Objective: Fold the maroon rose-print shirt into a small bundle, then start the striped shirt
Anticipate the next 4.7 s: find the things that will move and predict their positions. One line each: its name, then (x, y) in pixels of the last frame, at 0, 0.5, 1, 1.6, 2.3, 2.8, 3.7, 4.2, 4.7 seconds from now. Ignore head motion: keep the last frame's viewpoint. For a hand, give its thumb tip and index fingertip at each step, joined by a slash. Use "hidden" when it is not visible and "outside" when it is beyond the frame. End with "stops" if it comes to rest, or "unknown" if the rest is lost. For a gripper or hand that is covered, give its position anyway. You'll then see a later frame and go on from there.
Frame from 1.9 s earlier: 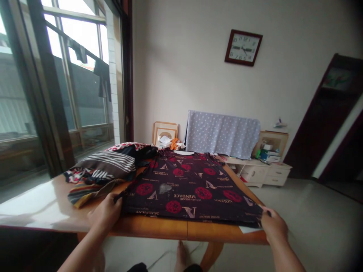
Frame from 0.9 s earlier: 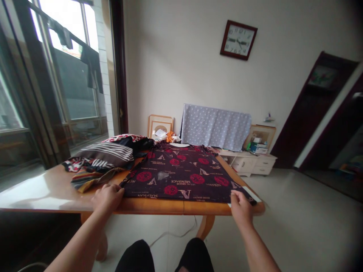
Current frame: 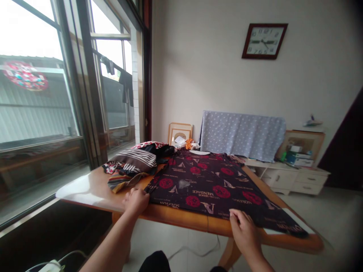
left hand: (147, 195)/(146, 198) (139, 188)/(138, 193) (141, 184)/(136, 182) (143, 178)/(137, 179) (141, 182)/(135, 183) unknown
right hand: (233, 216)/(230, 212) (234, 216)/(230, 211) (229, 215)/(227, 211) (209, 219)/(206, 217) (212, 217)/(209, 217) (216, 215)/(214, 219) (242, 215)/(238, 210) (303, 233)/(303, 226) (291, 219)/(294, 218)

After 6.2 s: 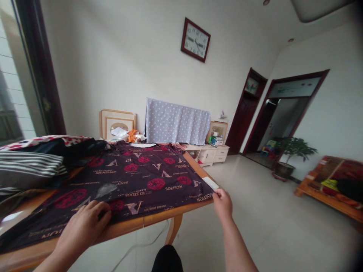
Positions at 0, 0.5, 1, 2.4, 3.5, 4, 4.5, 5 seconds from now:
maroon rose-print shirt: (133, 178) (134, 176) (133, 177) (134, 176) (135, 179) (142, 181) (140, 183) (139, 182)
left hand: (111, 211)/(110, 213) (128, 202)/(125, 206) (195, 202)/(193, 195) (204, 182)/(200, 185) (174, 201)/(176, 196) (127, 207)/(128, 203) (70, 222)/(75, 219) (76, 231)/(82, 227)
right hand: (214, 193)/(213, 192) (215, 193)/(214, 195) (214, 196)/(213, 199) (206, 187)/(208, 184) (211, 189)/(212, 187) (186, 198)/(192, 188) (182, 194)/(182, 191) (159, 209)/(158, 212)

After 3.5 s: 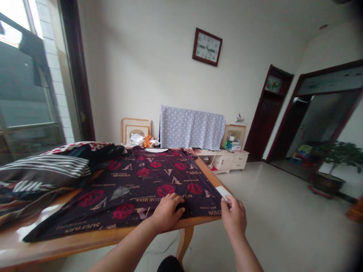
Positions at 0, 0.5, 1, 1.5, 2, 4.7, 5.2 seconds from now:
maroon rose-print shirt: (146, 184) (150, 186) (145, 189) (143, 188) (143, 188) (109, 163) (109, 163)
pile of striped and patterned clothes: (57, 170) (57, 170) (57, 170) (57, 170) (57, 170) (31, 184) (44, 188)
left hand: (182, 210)/(184, 204) (135, 212)/(137, 207) (85, 221)/(90, 218) (89, 231)/(95, 227) (90, 228)/(94, 228) (49, 177)/(44, 172) unknown
right hand: (223, 200)/(225, 197) (196, 207)/(203, 197) (191, 204)/(191, 200) (166, 217)/(165, 221) (168, 218)/(166, 223) unknown

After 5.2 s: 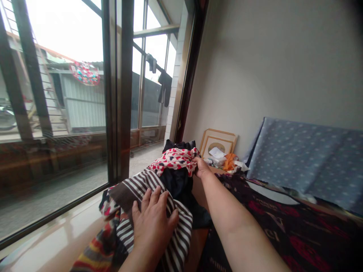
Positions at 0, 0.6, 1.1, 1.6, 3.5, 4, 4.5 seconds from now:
maroon rose-print shirt: (278, 246) (278, 246) (278, 246) (278, 246) outside outside outside
pile of striped and patterned clothes: (156, 195) (156, 201) (154, 199) (152, 203) (166, 202) stops
right hand: (191, 161)/(190, 159) (198, 190)/(203, 193) (185, 199)/(185, 200) (234, 197)/(234, 199) outside stops

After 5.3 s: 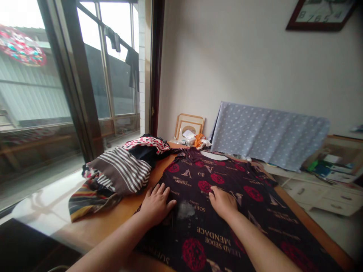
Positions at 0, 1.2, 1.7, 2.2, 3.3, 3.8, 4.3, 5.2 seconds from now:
maroon rose-print shirt: (213, 206) (221, 214) (219, 210) (223, 199) (220, 199) (212, 199) (217, 197) (217, 196)
left hand: (176, 201)/(171, 189) (154, 228)/(165, 216) unknown
right hand: (212, 194)/(211, 190) (253, 246)/(248, 240) outside/(329, 271) (338, 269)/(331, 264) (282, 203)/(286, 202) (290, 204)/(295, 202) (277, 183)/(279, 186) (288, 181)/(284, 181)

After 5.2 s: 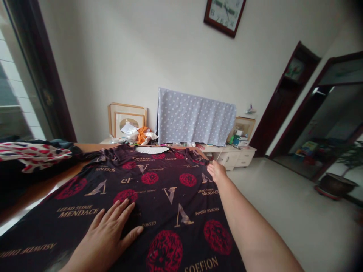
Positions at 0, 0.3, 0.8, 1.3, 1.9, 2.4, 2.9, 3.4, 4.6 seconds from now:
maroon rose-print shirt: (145, 208) (144, 211) (145, 213) (142, 213) (141, 221) stops
left hand: (139, 230)/(135, 204) (139, 230)/(135, 204) (140, 233)/(135, 204) (142, 237)/(137, 205) (128, 250)/(127, 222) outside/(78, 253) outside/(73, 260) unknown
right hand: (213, 161)/(211, 162) (221, 174)/(219, 174) (230, 187)/(228, 187) unknown

